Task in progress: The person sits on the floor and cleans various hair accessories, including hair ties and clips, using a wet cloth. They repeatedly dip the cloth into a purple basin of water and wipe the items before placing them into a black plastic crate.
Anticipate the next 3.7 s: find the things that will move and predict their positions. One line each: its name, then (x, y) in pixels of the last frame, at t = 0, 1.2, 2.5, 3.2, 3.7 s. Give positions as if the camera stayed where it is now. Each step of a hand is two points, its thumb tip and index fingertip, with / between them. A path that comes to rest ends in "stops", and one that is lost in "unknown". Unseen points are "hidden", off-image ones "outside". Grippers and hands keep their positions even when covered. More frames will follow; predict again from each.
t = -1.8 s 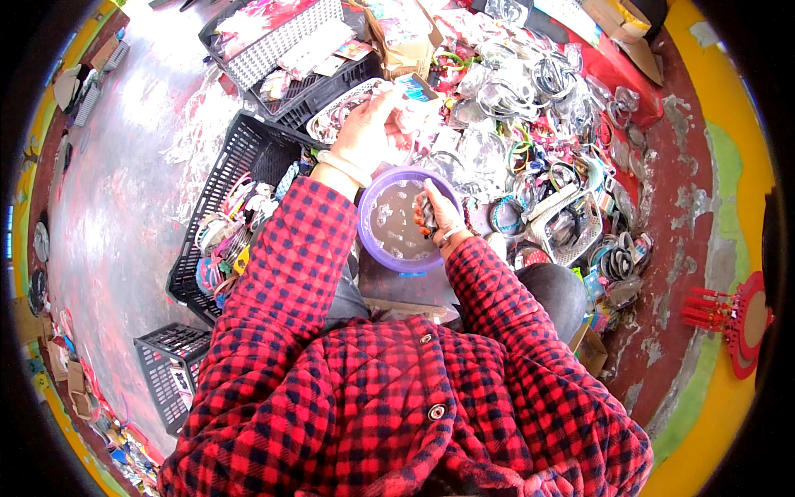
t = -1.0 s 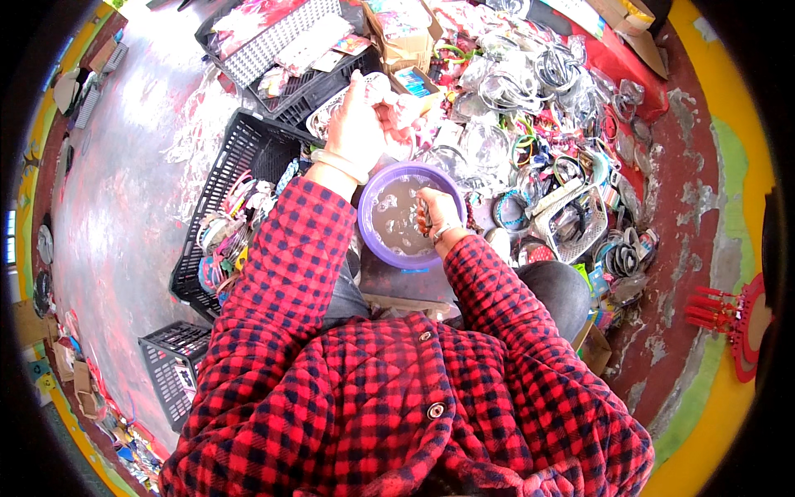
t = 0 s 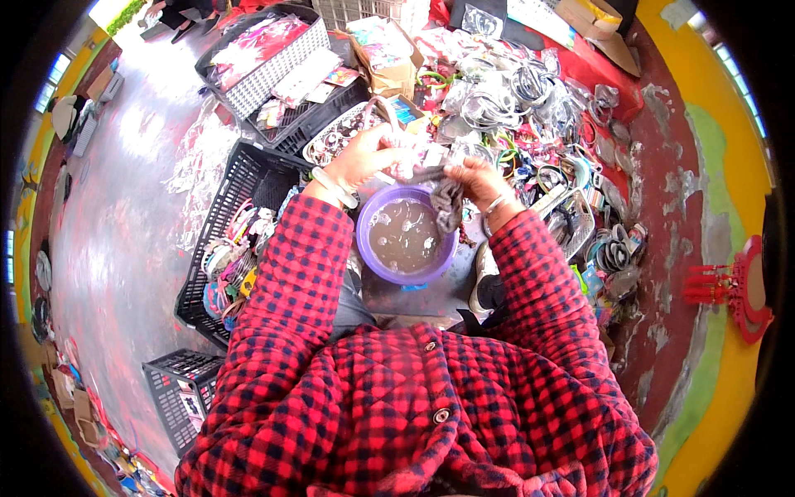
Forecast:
grey cleaning cloth: (445, 199) (444, 187) (491, 201) (484, 203) (466, 210)
pink headband with bow: (407, 157) (422, 174) (445, 174) (445, 173) (435, 188)
left hand: (408, 152)/(409, 150) (420, 193)/(424, 187) (416, 188)/(428, 174) (429, 186)/(433, 189) (435, 191)/(432, 200)
right hand: (448, 167)/(443, 164) (441, 190)/(440, 169) (477, 168)/(475, 176) (475, 167)/(477, 178) (452, 182)/(450, 188)

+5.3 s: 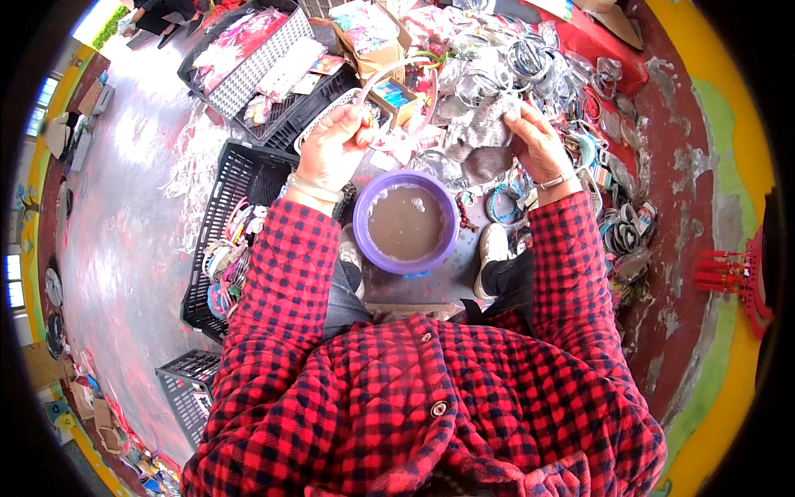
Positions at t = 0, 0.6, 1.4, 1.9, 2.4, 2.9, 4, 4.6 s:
grey cleaning cloth: (486, 139) (443, 145) (428, 188) (445, 132) (443, 134) (473, 129) (460, 137) (457, 131)
pink headband with bow: (402, 97) (439, 108) (447, 106) (431, 132) (429, 131) (426, 131) (432, 143) (451, 164)
left hand: (353, 111)/(365, 121) (407, 144)/(419, 145) (408, 127)/(428, 115) (407, 129)/(415, 147) (397, 123)/(402, 147) (385, 113)/(402, 131) (443, 177)/(449, 176) (441, 179)/(446, 176)
right hand: (511, 114)/(498, 103) (448, 143)/(450, 137) (419, 149)/(410, 143) (454, 140)/(456, 136) (450, 145)/(449, 141) (480, 125)/(481, 120) (477, 103)/(466, 97) (473, 108)/(469, 101)

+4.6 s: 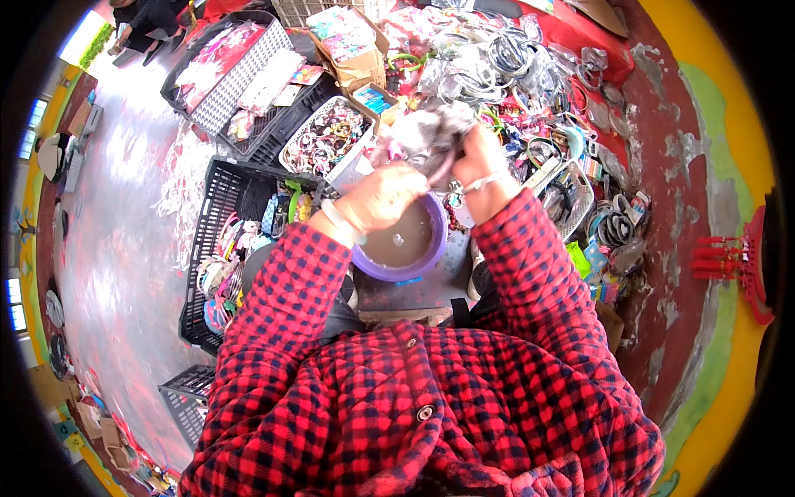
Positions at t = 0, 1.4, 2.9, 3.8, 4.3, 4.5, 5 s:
grey cleaning cloth: (435, 137) (437, 142) (414, 131) (414, 134) (407, 143) (407, 139) (407, 136)
pink headband with bow: (429, 171) (403, 148) (420, 149) (418, 154) (403, 183) (403, 183) (418, 158)
left hand: (419, 188)/(425, 185) (425, 183)/(430, 174) (407, 163)/(415, 164) (414, 166)/(422, 163) (402, 170)/(406, 156) (406, 170)/(411, 153) (413, 180)/(421, 173)
right hand: (449, 112)/(444, 105) (461, 109)/(444, 101) (431, 121)/(417, 117) (437, 117)/(422, 119) (403, 149)/(405, 131) (408, 137)/(407, 130) (422, 129)/(414, 127)

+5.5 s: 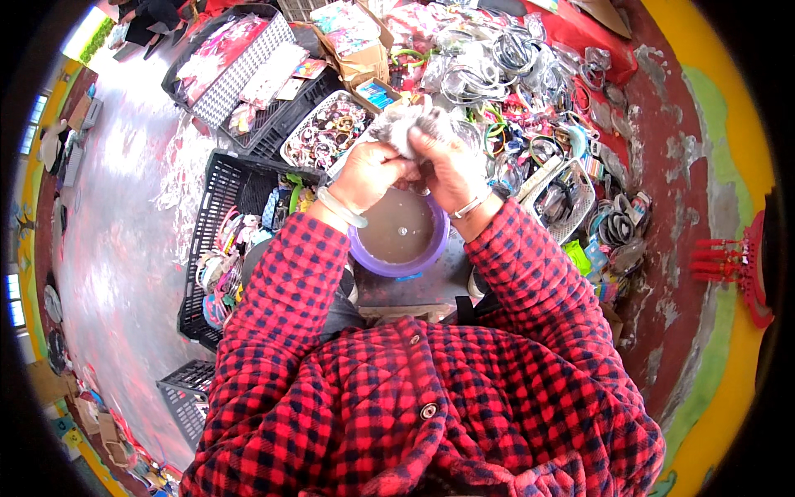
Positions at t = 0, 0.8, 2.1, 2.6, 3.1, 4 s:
grey cleaning cloth: (410, 129) (462, 112) (414, 176) (408, 172) (414, 166) (461, 109)
pink headband with bow: (402, 145) (368, 133) (374, 136) (369, 131) (375, 122) (404, 120)
left hand: (414, 167)/(424, 163) (327, 111)/(337, 115) (340, 119)/(335, 127) (335, 116)/(340, 122) (321, 100)/(356, 102) (406, 153)/(409, 150)
right hand: (420, 127)/(412, 118) (476, 116)/(465, 96) (411, 179)/(412, 172) (403, 176)/(411, 171) (413, 172)/(408, 164) (469, 107)/(471, 88)

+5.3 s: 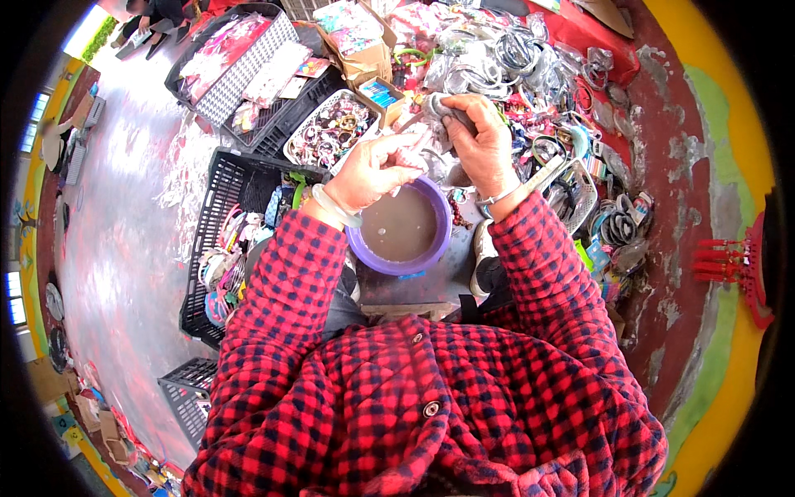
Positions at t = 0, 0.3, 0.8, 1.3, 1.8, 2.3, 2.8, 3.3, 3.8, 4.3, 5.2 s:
grey cleaning cloth: (445, 122) (447, 123) (448, 131) (453, 131) (416, 136) (437, 148) (422, 143) (456, 142) (458, 138) (473, 130) (431, 143)
pink headband with bow: (414, 132) (416, 133) (416, 135) (402, 130) (411, 96) (425, 163) (407, 118) (437, 165) (433, 152) (454, 157) (397, 95)
left hand: (414, 172)/(422, 151) (418, 175)/(424, 158) (412, 173)/(422, 138) (402, 144)/(409, 126) (407, 151)/(416, 150) (419, 172)/(424, 166) (414, 168)/(412, 164) (421, 180)/(416, 175) (427, 190)/(414, 188) (428, 186)/(427, 181) (353, 110)/(369, 125)
right hand: (441, 131)/(437, 113) (450, 124)/(448, 106) (452, 120)/(449, 105) (477, 103)/(459, 94) (426, 139)/(422, 120) (450, 121)/(435, 116) (439, 129)/(431, 122) (472, 109)/(453, 108) (477, 108)/(456, 105) (493, 106)/(482, 102) (457, 122)/(433, 110)

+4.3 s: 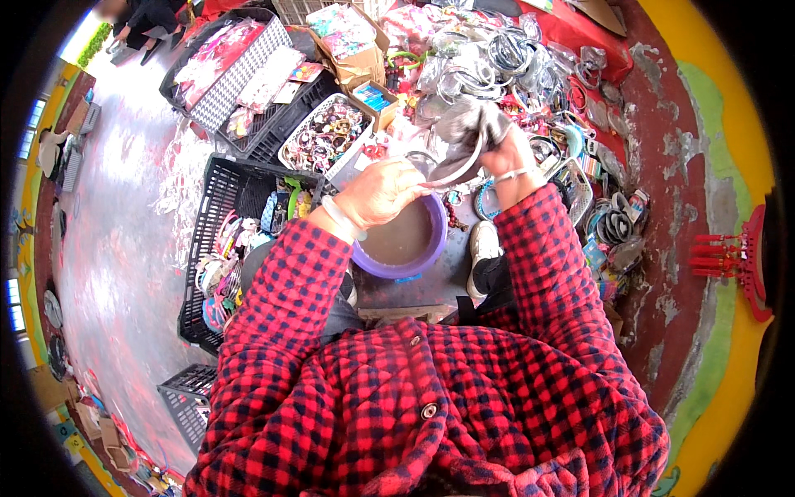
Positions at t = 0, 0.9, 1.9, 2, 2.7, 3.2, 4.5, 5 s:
grey cleaning cloth: (466, 132) (423, 146) (534, 106) (533, 104) (406, 128) (435, 173) (430, 213) (431, 213)
pink headband with bow: (447, 159) (389, 100) (383, 118) (382, 120) (347, 128) (207, 184) (277, 199) (280, 206)
left hand: (421, 189)/(420, 184) (345, 115)/(362, 129) (341, 115)/(359, 128) (342, 114)/(362, 125) (325, 112)/(350, 111) (181, 199)/(187, 186) (277, 201)/(279, 192) (282, 204)/(285, 198)
right hand: (485, 107)/(474, 104) (449, 125)/(425, 113) (529, 92)/(522, 82) (532, 92)/(524, 82) (423, 147)/(400, 135) (454, 157)/(433, 133) (442, 206)/(427, 191) (443, 207)/(428, 190)

